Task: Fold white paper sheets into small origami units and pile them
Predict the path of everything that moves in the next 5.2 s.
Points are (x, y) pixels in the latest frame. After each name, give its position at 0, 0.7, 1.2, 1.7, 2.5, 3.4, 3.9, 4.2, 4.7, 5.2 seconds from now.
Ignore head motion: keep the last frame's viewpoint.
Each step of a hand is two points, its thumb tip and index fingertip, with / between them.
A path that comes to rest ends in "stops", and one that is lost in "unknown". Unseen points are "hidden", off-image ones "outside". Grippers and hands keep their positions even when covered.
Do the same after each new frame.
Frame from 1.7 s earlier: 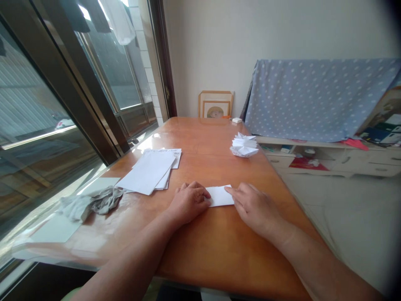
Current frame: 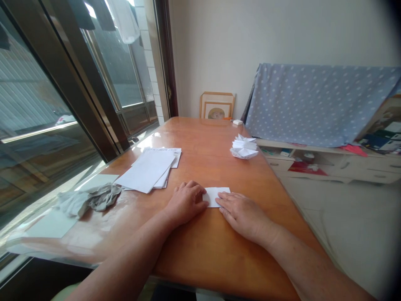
folded white paper sheet: (216, 197) (215, 197) (216, 197) (218, 198) (221, 198) (224, 226) (223, 216) (225, 216) (238, 203) (223, 212)
left hand: (205, 203)/(205, 196) (204, 198)/(202, 196) (208, 208)/(203, 194) (205, 205)/(203, 196) (207, 189)/(207, 197) (211, 202)/(207, 210) (217, 200)/(210, 212) (220, 204)/(212, 215) (215, 204)/(212, 210) (214, 201)/(210, 191)
right hand: (223, 209)/(215, 202) (224, 209)/(215, 204) (224, 209)/(214, 202) (226, 199)/(220, 185) (226, 191)/(227, 181) (231, 197)/(235, 204) (224, 195)/(226, 204) (224, 193)/(225, 202) (240, 181)/(239, 189) (234, 183)/(226, 188)

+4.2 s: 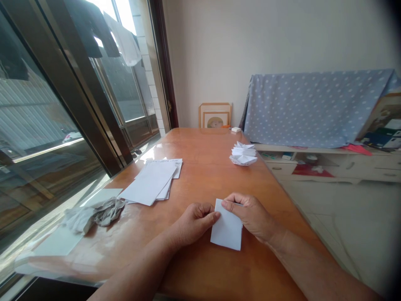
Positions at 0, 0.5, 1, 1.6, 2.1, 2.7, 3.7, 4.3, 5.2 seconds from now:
folded white paper sheet: (227, 225) (239, 211) (226, 221) (226, 222) (227, 221) (231, 224) (227, 219) (220, 222) (220, 222)
left hand: (221, 213)/(214, 225) (216, 214)/(214, 220) (216, 210)/(211, 201) (215, 211)/(216, 198) (215, 211)/(215, 200) (233, 199)/(228, 187) (221, 221)/(219, 212) (214, 216)/(218, 207) (211, 215)/(219, 203)
right hand: (225, 202)/(227, 211) (240, 189)/(240, 197) (234, 191)/(227, 196) (232, 194)/(229, 200) (232, 197)/(226, 195) (230, 198)/(226, 194) (234, 205)/(239, 207) (232, 218)/(227, 217) (231, 220)/(230, 225)

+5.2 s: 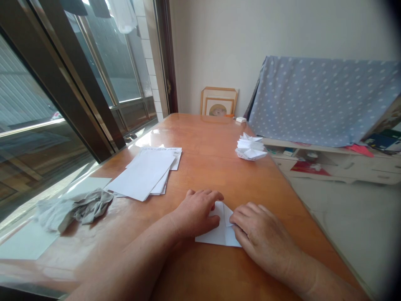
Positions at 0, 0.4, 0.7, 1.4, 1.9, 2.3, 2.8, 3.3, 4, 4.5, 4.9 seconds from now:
left hand: (215, 218)/(224, 203) (216, 218)/(225, 208) (216, 218)/(225, 208) (216, 217)/(226, 208) (221, 219)/(222, 204) (226, 219)/(222, 211) (228, 221)/(227, 208) stops
right hand: (238, 225)/(236, 230) (238, 226)/(236, 232) (237, 227)/(234, 233) (235, 228)/(233, 233) (237, 229)/(235, 236) (241, 240)/(236, 237) (251, 261)/(248, 252) (247, 230)/(243, 238) (234, 219)/(226, 213) (237, 223)/(231, 222) (257, 242)/(251, 242)

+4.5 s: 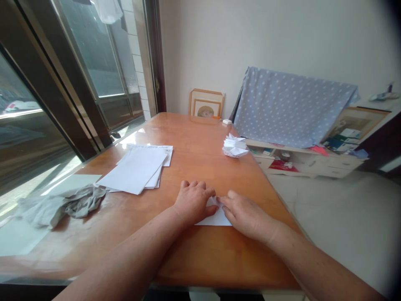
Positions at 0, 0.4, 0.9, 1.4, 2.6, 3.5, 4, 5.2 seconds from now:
left hand: (217, 207)/(213, 198) (217, 207)/(213, 197) (216, 207)/(212, 193) (201, 189)/(194, 192) (208, 211)/(211, 213) (207, 216)/(208, 220) (208, 217)/(207, 220) (208, 220)/(213, 216)
right hand: (224, 207)/(220, 207) (240, 219)/(236, 221) (221, 201)/(220, 205) (215, 207)/(209, 198) (220, 204)/(217, 199) (222, 204)/(217, 198) (221, 200)/(215, 200) (213, 205)/(213, 204)

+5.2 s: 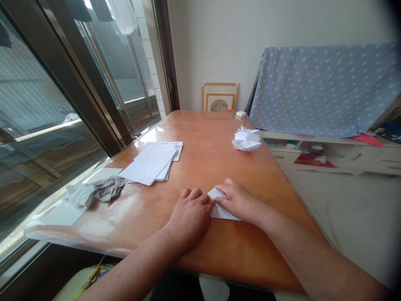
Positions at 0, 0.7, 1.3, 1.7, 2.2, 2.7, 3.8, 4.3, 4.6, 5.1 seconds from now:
folded white paper sheet: (216, 207) (217, 207) (217, 206) (217, 207) (217, 206) (215, 207) (217, 207) (219, 197) stops
left hand: (209, 212)/(215, 209) (209, 198)/(213, 193) (211, 198)/(216, 189) (211, 200)/(216, 191) (205, 201)/(208, 199) (197, 206)/(199, 206) (201, 194)/(204, 191) (210, 191)/(215, 187) (212, 192)/(221, 194) (211, 195)/(219, 195)
right hand: (217, 198)/(217, 198) (218, 196)/(216, 198) (222, 198)/(220, 193) (220, 198)/(219, 196) (219, 198)/(219, 197) (218, 198)/(216, 195) (223, 195)/(220, 197) (232, 186)/(226, 184) (237, 197)/(228, 198) (250, 206)/(236, 196)

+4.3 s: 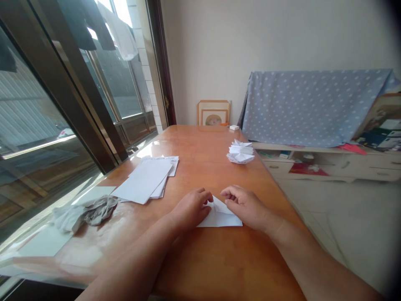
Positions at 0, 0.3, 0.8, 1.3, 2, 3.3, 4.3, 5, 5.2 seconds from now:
left hand: (207, 208)/(213, 204) (209, 210)/(219, 211) (209, 212)/(217, 212) (211, 218)/(217, 211) (218, 229)/(217, 213) (219, 223)/(214, 217) (206, 210)/(210, 208) (210, 225)/(221, 218) (214, 236)/(218, 223)
right hand: (229, 202)/(223, 200) (234, 214)/(225, 215) (249, 223)/(234, 213) (243, 224)/(233, 208) (234, 220)/(231, 189) (237, 224)/(231, 193) (225, 208)/(228, 211) stops

